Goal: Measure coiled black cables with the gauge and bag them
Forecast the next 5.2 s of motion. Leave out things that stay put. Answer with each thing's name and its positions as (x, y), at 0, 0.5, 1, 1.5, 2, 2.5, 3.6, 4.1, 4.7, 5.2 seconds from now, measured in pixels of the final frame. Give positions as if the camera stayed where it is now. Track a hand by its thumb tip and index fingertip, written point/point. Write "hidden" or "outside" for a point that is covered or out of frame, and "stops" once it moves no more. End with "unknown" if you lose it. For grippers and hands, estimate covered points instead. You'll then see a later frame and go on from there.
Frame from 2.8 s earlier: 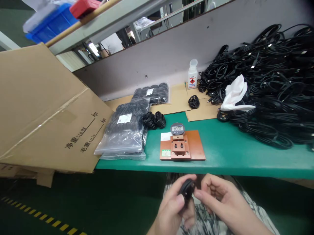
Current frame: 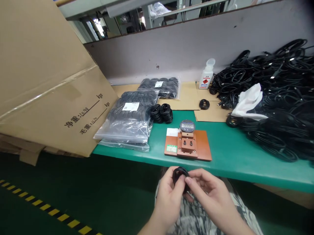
coiled black cable: (181, 179) (180, 175) (186, 169) (189, 163) (188, 160) (188, 159) stops
left hand: (187, 173)/(188, 178) (185, 170)/(186, 175) (186, 170)/(188, 170) (189, 164)/(190, 162) (188, 161)/(189, 159) (189, 158)/(191, 157) stops
right hand: (186, 178)/(185, 180) (186, 169)/(182, 173) (189, 158)/(190, 169) (199, 160)/(194, 160) (197, 162)/(191, 155) (197, 161)/(192, 154) stops

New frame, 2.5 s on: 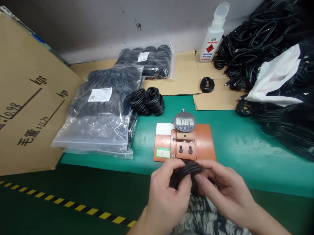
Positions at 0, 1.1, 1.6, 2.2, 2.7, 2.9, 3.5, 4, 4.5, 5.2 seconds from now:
coiled black cable: (185, 174) (185, 174) (185, 173) (185, 172) (185, 172) (184, 180) (191, 214) (193, 223) (193, 221) (195, 214)
left hand: (187, 172)/(190, 173) (187, 171)/(189, 174) (186, 172)/(189, 173) (187, 172)/(190, 173) (187, 172)/(189, 174) (187, 180)/(187, 172) (208, 220)/(203, 216) outside/(197, 223) (194, 219)/(198, 212) (186, 207)/(194, 197)
right hand: (198, 176)/(191, 167) (199, 175)/(190, 167) (199, 175)/(191, 168) (198, 175)/(190, 167) (198, 175)/(189, 168) (197, 180)/(192, 175) (203, 211)/(191, 187) (202, 219)/(189, 199) (202, 224)/(194, 204) (198, 219)/(195, 210)

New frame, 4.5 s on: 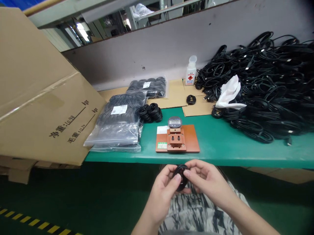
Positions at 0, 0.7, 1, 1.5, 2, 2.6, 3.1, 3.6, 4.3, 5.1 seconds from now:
coiled black cable: (181, 177) (183, 175) (181, 178) (182, 179) (180, 174) (178, 172) (175, 169) (177, 174) (178, 171) (179, 161)
left hand: (181, 174)/(184, 174) (177, 172)/(183, 168) (174, 174)/(180, 172) (180, 177)/(182, 169) (178, 171)/(184, 166) (179, 177)/(178, 159) (167, 166)/(177, 160) (187, 192)/(174, 158) (186, 184)/(183, 155) (184, 171)/(185, 149)
right hand: (183, 171)/(183, 172) (183, 173)/(183, 174) (185, 169)/(182, 172) (184, 172)/(181, 175) (180, 166)/(181, 170) (181, 166)/(181, 170) (177, 168)/(178, 171) (179, 165)/(177, 170) (174, 159)/(177, 168) (184, 157)/(176, 150)

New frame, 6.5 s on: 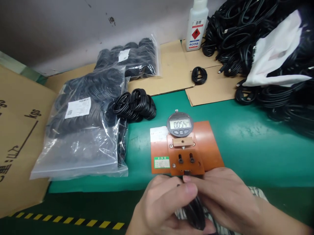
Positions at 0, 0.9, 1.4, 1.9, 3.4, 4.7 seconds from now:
coiled black cable: (192, 208) (190, 200) (191, 200) (191, 200) (206, 233) (131, 125)
left hand: (212, 232)/(193, 184) (209, 234)/(183, 177) (212, 234)/(185, 177) (213, 231)/(185, 175) outside/(192, 199) (150, 142)/(126, 107)
right hand: (199, 193)/(184, 179) (203, 189)/(185, 176) (202, 189)/(184, 175) (202, 188)/(186, 177) outside/(210, 221) (253, 158)/(241, 157)

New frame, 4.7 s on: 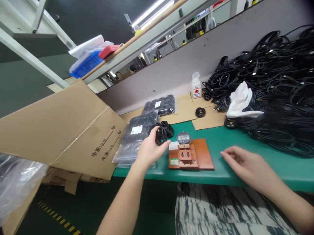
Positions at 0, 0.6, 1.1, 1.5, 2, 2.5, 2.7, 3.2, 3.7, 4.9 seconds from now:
coiled black cable: (161, 136) (154, 127) (155, 126) (155, 127) (155, 127) (156, 127) (155, 130) stops
coiled black cable: (200, 112) (200, 112) (200, 112) (200, 112) (200, 112) (200, 112) (200, 112) (200, 105) (190, 180) (198, 205)
left hand: (168, 142)/(160, 128) (157, 126)/(152, 119) (159, 122)/(155, 117) (157, 126)/(156, 126) (157, 127)/(156, 121) (159, 126)/(159, 122) (179, 118)/(180, 115) (203, 106)/(201, 107) (192, 177)/(197, 177) (210, 210)/(207, 203)
right hand: (222, 155)/(224, 159) (226, 153)/(226, 158) (226, 151)/(226, 158) (227, 151)/(227, 158) (227, 151)/(227, 157) (228, 151)/(228, 157) (226, 150)/(226, 159) (229, 145)/(232, 157) (222, 163)/(224, 168) (200, 201)/(203, 199)

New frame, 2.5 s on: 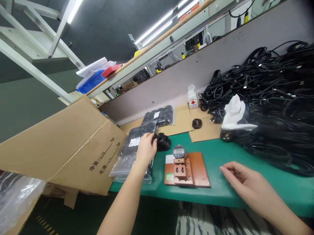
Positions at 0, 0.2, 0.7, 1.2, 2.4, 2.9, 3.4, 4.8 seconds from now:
coiled black cable: (197, 123) (197, 123) (195, 117) (182, 200) (191, 228) (194, 220) (197, 232) (194, 221)
left hand: (155, 139)/(156, 134) (175, 130)/(176, 127) (198, 118)/(196, 119) (183, 197)/(190, 196) outside/(202, 227) outside/(200, 217) outside/(191, 202) (194, 231)/(196, 219)
right hand: (222, 168)/(224, 174) (220, 166)/(222, 175) (222, 162)/(227, 174) (215, 181)/(219, 186) (193, 224)/(198, 221) (198, 214)/(201, 207) (195, 219)/(197, 216) (201, 219)/(197, 214)

